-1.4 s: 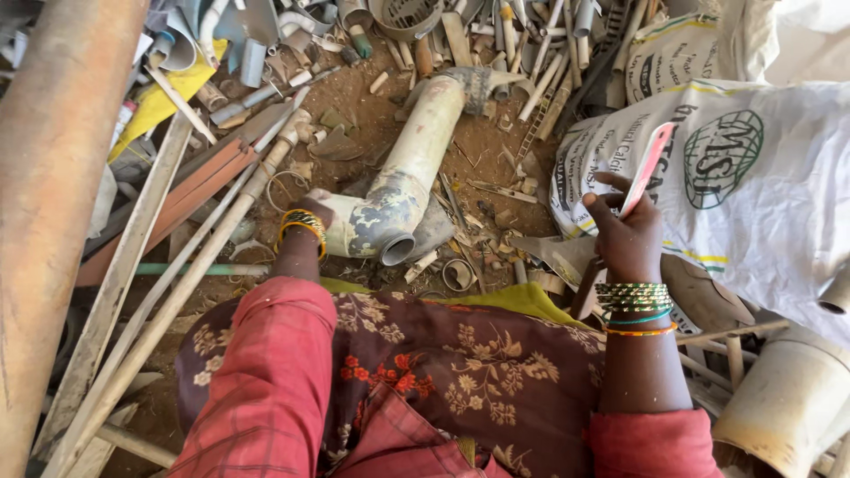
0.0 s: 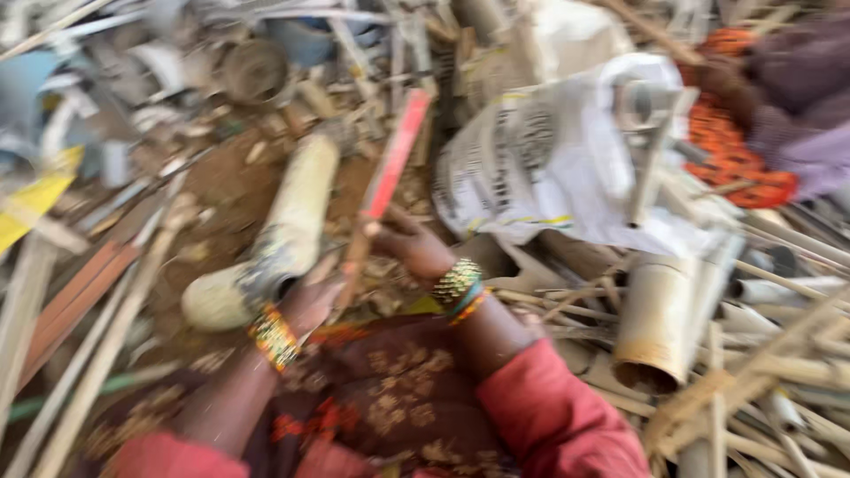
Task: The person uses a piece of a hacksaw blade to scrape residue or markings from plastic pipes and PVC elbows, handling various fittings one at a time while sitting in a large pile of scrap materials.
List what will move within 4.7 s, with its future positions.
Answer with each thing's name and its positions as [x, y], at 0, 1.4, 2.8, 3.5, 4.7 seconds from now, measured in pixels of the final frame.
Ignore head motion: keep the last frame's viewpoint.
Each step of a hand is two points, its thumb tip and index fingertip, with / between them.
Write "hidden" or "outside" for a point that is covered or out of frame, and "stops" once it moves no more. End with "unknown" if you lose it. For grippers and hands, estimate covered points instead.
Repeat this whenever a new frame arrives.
cream PVC pipe with elbow fitting: [292, 232] [268, 222] [264, 198] [267, 205] [269, 207]
red hacksaw blade piece: [377, 202] [285, 271] [308, 236] stops
left hand: [349, 263]/[362, 245] [203, 263]/[199, 266] [281, 267]/[265, 268] [290, 267]/[292, 270] [294, 262]/[292, 266]
right hand: [379, 238]/[370, 208] [310, 294]/[302, 277] [341, 246]/[318, 228] [317, 243]/[304, 235] [328, 235]/[314, 233]

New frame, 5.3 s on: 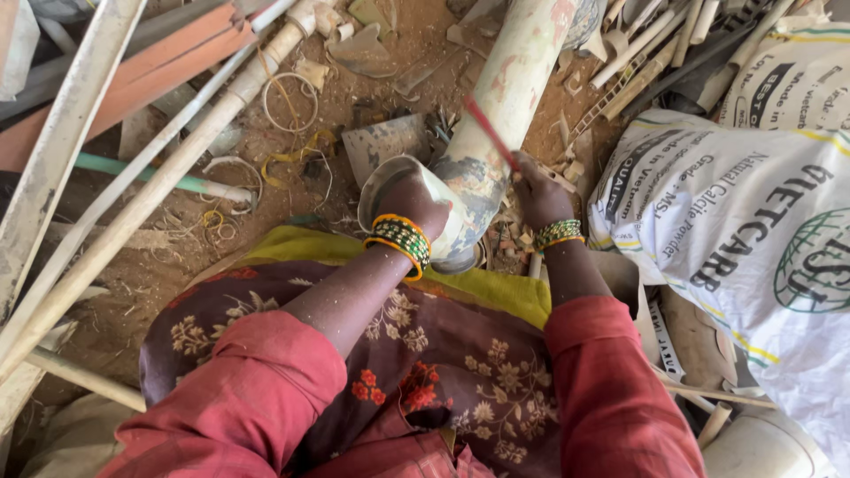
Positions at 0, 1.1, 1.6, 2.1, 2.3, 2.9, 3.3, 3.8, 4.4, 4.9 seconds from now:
right hand: [523, 174]/[519, 153] [523, 165]/[507, 148] [516, 180]/[506, 152] [518, 161]/[498, 135] [515, 165]/[495, 144] [519, 162]/[502, 135] [524, 187]/[521, 172] [526, 172]/[521, 149] [522, 171]/[515, 155] [521, 178]/[512, 166]

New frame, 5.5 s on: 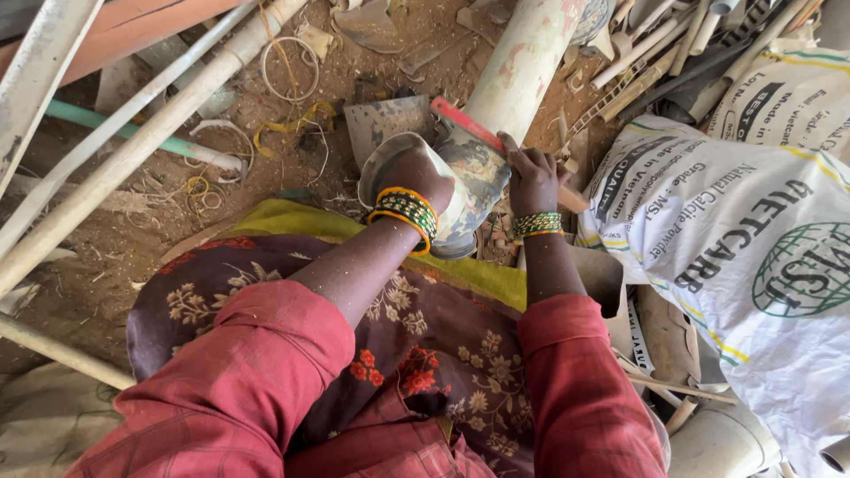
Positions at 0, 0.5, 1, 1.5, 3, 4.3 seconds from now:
right hand: [513, 167]/[503, 140] [511, 163]/[504, 144] [515, 166]/[509, 139] [511, 181]/[501, 160] [508, 167]/[491, 150] [525, 213]/[537, 175]

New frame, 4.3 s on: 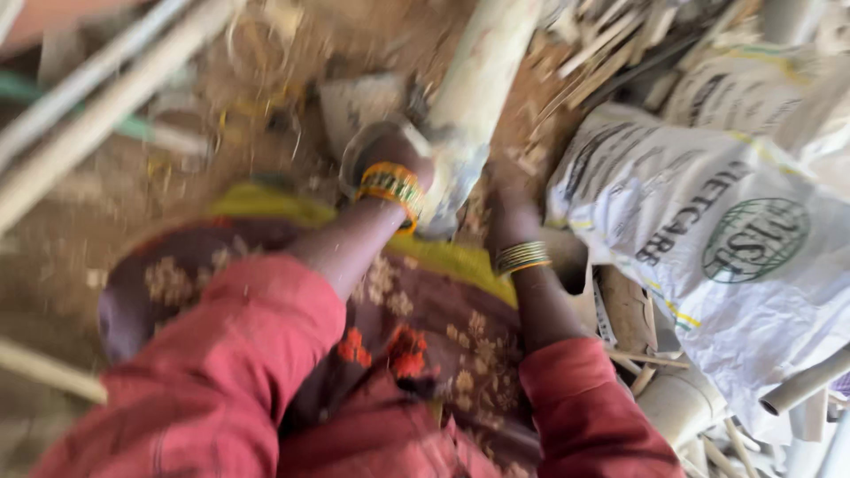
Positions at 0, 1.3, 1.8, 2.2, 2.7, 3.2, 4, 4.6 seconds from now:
cream PVC pipe with elbow fitting: [466, 106] [467, 90] [460, 100] [468, 98] [478, 101] [518, 138] [555, 131] [538, 114]
red hacksaw blade piece: hidden [461, 173] [469, 202] [431, 194] [457, 204] [508, 261] [512, 243] [543, 248]
left hand: [421, 158]/[410, 162] [432, 134]/[403, 119] [433, 138]/[416, 144] [429, 127]/[419, 154] [433, 108]/[413, 142] [463, 174]/[452, 182] [492, 156]/[484, 174] [475, 138]/[477, 152]
right hand: [498, 200]/[510, 163] [458, 211]/[471, 177] [446, 217]/[470, 195] [421, 223]/[441, 198] [438, 213]/[465, 190] [490, 260]/[529, 240] [481, 286]/[544, 245] [521, 263]/[573, 232]

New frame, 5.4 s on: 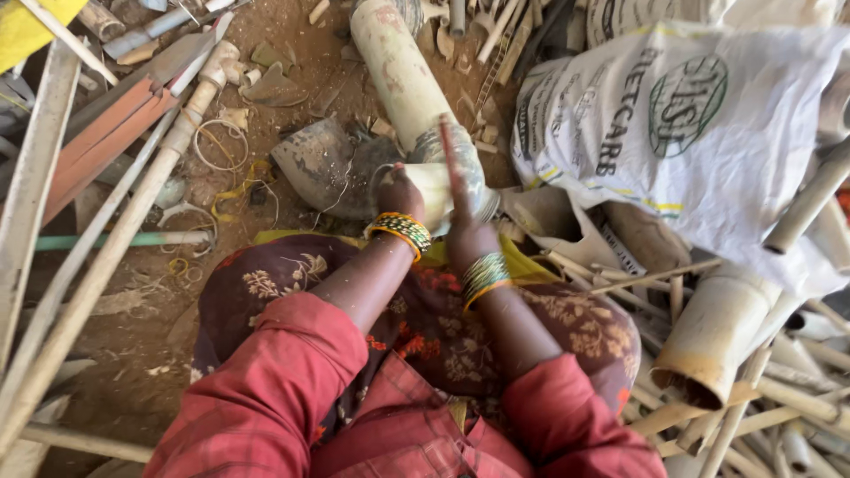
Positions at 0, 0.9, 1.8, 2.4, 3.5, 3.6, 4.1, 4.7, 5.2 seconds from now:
cream PVC pipe with elbow fitting: [422, 117] [400, 122] [338, 153] [282, 163] [275, 174] [281, 164] [327, 65] [312, 61] [324, 0]
red hacksaw blade piece: [457, 193] [497, 204] [527, 201] [517, 197] [525, 194] [540, 186] [588, 155] [485, 112] [412, 59]
left hand: [394, 167]/[406, 184] [366, 138]/[350, 143] [171, 245]/[193, 229] [186, 296]/[194, 269] [209, 289]/[200, 257] [200, 276]/[187, 244] [316, 96]/[279, 61] [178, 75]/[210, 53] [214, 38]/[268, 19]
right hand: [448, 236]/[458, 186] [487, 207]/[518, 167] [516, 194]/[511, 193] [503, 197]/[500, 194] [516, 193]/[512, 187] [531, 182]/[524, 174] [574, 153]/[564, 150] [476, 132]/[473, 101] [409, 69]/[414, 42]

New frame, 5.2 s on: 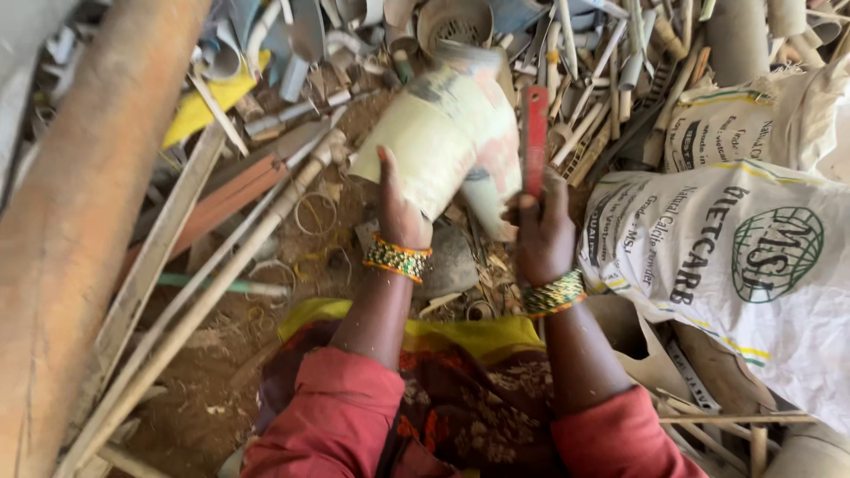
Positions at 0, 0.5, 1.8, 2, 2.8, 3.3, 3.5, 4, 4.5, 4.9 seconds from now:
cream PVC pipe with elbow fitting: [467, 133] [463, 130] [455, 151] [457, 156] [461, 150] [466, 156] [452, 154] [461, 143] [453, 152] [453, 157]
red hacksaw blade piece: [533, 186] [460, 168] [435, 204] [430, 217] [421, 202] [435, 213] [487, 169] [483, 173] [480, 177] [459, 204]
left hand: [381, 158]/[415, 136] [373, 177]/[408, 148] [362, 187]/[401, 155] [366, 185]/[402, 154] [385, 185]/[421, 161] [402, 195]/[456, 175] [416, 196]/[443, 182] [458, 217]/[454, 197] [456, 215]/[456, 205] [400, 172]/[435, 155]
right hand: [528, 194]/[537, 172] [460, 186]/[470, 155] [450, 231]/[443, 191] [453, 239]/[440, 205] [445, 236]/[426, 190] [455, 236]/[428, 190] [498, 197]/[498, 146] [484, 213]/[486, 172] [481, 207]/[492, 163] [463, 236]/[475, 189]

